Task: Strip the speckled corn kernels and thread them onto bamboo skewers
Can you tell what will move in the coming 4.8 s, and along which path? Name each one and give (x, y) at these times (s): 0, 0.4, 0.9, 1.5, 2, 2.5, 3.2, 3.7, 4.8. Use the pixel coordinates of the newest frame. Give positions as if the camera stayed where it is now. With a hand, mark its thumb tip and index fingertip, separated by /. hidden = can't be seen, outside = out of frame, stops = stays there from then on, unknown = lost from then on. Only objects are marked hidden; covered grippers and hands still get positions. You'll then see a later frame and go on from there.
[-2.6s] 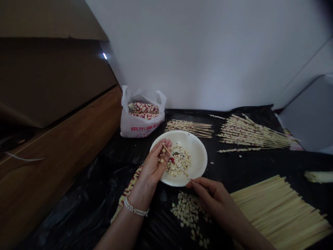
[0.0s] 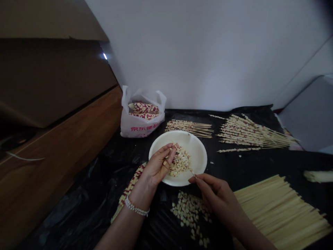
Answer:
bamboo skewer with corn kernels: (185, 159) (178, 162) (178, 162) (178, 163) (179, 162) (181, 161) (185, 157) (185, 158) (178, 163)
handful of corn kernels: (166, 160) (162, 158) (161, 157) (160, 156) (163, 159) (165, 159) (174, 165) (168, 162) (161, 159)
left hand: (171, 151)/(171, 144) (165, 146)/(165, 139) (164, 144)/(162, 137) (163, 145)/(161, 137) (167, 146)/(166, 139) (167, 145)/(169, 143) (178, 152)/(179, 149) (169, 150)/(171, 146) (163, 144)/(163, 139)
right hand: (195, 178)/(187, 183) (192, 183)/(184, 190) (192, 183)/(184, 191) (192, 183)/(185, 191) (193, 183)/(185, 190) (193, 182)/(185, 188) (196, 178)/(188, 183) (195, 179)/(187, 184) (193, 184)/(185, 191)

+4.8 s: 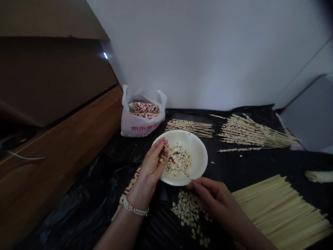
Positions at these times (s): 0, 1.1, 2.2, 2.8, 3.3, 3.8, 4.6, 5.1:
bamboo skewer with corn kernels: (179, 162) (180, 163) (180, 162) (180, 163) (184, 160) (185, 158) (183, 160) (179, 161)
handful of corn kernels: (161, 158) (162, 158) (162, 158) (164, 159) (172, 164) (168, 163) (165, 160) (163, 161)
left hand: (164, 143)/(163, 138) (165, 144)/(164, 140) (164, 143)/(163, 141) (165, 143)/(165, 142) (178, 149)/(176, 148) (175, 159)/(175, 146) (168, 146)/(171, 141) (165, 145)/(166, 141)
right hand: (193, 183)/(186, 190) (194, 184)/(185, 190) (193, 183)/(185, 190) (194, 184)/(186, 190) (196, 180)/(187, 186) (196, 179)/(189, 183) (196, 181)/(187, 186) (193, 184)/(185, 190)

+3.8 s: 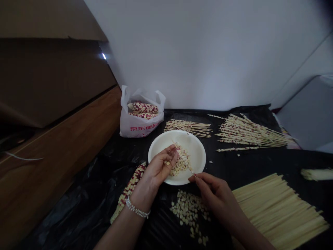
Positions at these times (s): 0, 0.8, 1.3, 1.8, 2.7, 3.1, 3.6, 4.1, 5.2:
bamboo skewer with corn kernels: (184, 158) (182, 160) (178, 161) (176, 162) (177, 162) (177, 163) (177, 162) (177, 162) (182, 159)
handful of corn kernels: (167, 162) (163, 160) (162, 160) (161, 159) (161, 158) (162, 159) (162, 158) (162, 158) (171, 164)
left hand: (174, 158)/(173, 146) (166, 146)/(170, 141) (164, 145)/(165, 141) (162, 144)/(163, 139) (163, 145)/(163, 140) (164, 144)/(162, 141) (161, 143)/(162, 140) (164, 143)/(164, 140) (175, 149)/(176, 147)
right hand: (194, 178)/(187, 182) (194, 180)/(185, 185) (191, 183)/(183, 189) (191, 183)/(183, 190) (191, 183)/(183, 191) (190, 183)/(183, 191) (191, 183)/(183, 189) (191, 183)/(183, 190) (193, 179)/(186, 184)

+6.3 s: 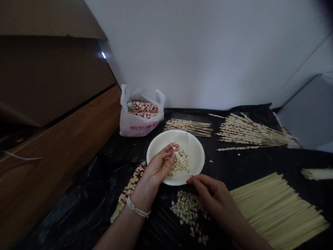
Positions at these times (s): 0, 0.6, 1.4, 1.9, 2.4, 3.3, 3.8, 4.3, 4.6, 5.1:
bamboo skewer with corn kernels: (182, 160) (179, 161) (174, 164) (175, 163) (175, 163) (176, 163) (176, 163) (178, 162) (177, 162) (181, 158)
handful of corn kernels: (166, 159) (163, 157) (159, 155) (161, 157) (161, 157) (161, 157) (159, 156) (160, 156) (162, 156) (171, 160)
left hand: (172, 153)/(172, 143) (165, 144)/(166, 139) (160, 142)/(161, 138) (161, 143)/(162, 138) (162, 143)/(163, 139) (161, 143)/(162, 139) (163, 144)/(162, 139) (165, 144)/(164, 139) (163, 143)/(165, 140) (172, 147)/(173, 145)
right hand: (193, 180)/(185, 184) (192, 182)/(184, 187) (187, 185)/(182, 195) (189, 183)/(181, 191) (189, 183)/(182, 192) (189, 184)/(182, 191) (189, 184)/(182, 191) (192, 183)/(185, 190) (192, 183)/(185, 190) (194, 180)/(185, 186)

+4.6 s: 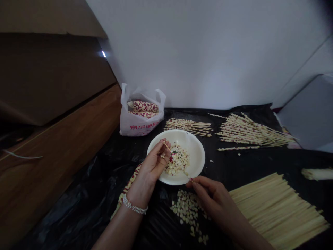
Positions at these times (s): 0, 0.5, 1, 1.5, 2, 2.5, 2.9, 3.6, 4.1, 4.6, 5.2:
bamboo skewer with corn kernels: (177, 161) (181, 158) (182, 157) (177, 162) (177, 162) (179, 161) (182, 159) (182, 158) (181, 159) (180, 160) (178, 162)
handful of corn kernels: (162, 156) (170, 160) (170, 159) (160, 155) (160, 155) (165, 157) (172, 161) (168, 159) (168, 158) (167, 157) (162, 156)
left hand: (163, 142)/(165, 140) (172, 146)/(173, 144) (174, 147)/(174, 144) (162, 142)/(162, 138) (164, 142)/(163, 140) (168, 143)/(168, 142) (174, 146)/(175, 145) (174, 154)/(171, 142) (173, 155)/(168, 142) (170, 148)/(171, 144) (164, 144)/(164, 140)
right hand: (192, 183)/(184, 190) (193, 180)/(185, 185) (194, 178)/(186, 184) (191, 183)/(184, 191) (191, 184)/(184, 190) (192, 183)/(184, 190) (194, 180)/(186, 185) (194, 179)/(185, 182) (193, 180)/(185, 184) (193, 181)/(183, 185) (191, 182)/(182, 188)

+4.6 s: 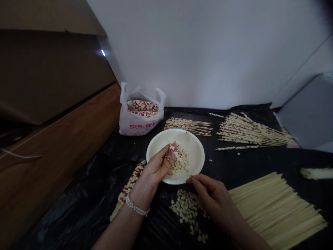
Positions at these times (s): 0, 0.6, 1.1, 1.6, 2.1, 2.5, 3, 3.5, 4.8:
handful of corn kernels: (166, 156) (161, 155) (160, 154) (159, 154) (160, 154) (161, 154) (161, 154) (159, 155) (166, 155)
left hand: (170, 147)/(171, 143) (164, 143)/(164, 139) (163, 143)/(163, 138) (163, 143)/(162, 138) (163, 143)/(163, 138) (165, 143)/(164, 139) (166, 142)/(164, 138) (161, 142)/(161, 137) (171, 151)/(171, 142)
right hand: (193, 180)/(183, 184) (190, 182)/(182, 187) (190, 183)/(182, 188) (190, 183)/(183, 190) (191, 184)/(183, 191) (191, 183)/(184, 190) (191, 182)/(183, 189) (191, 183)/(183, 189) (194, 179)/(186, 183)

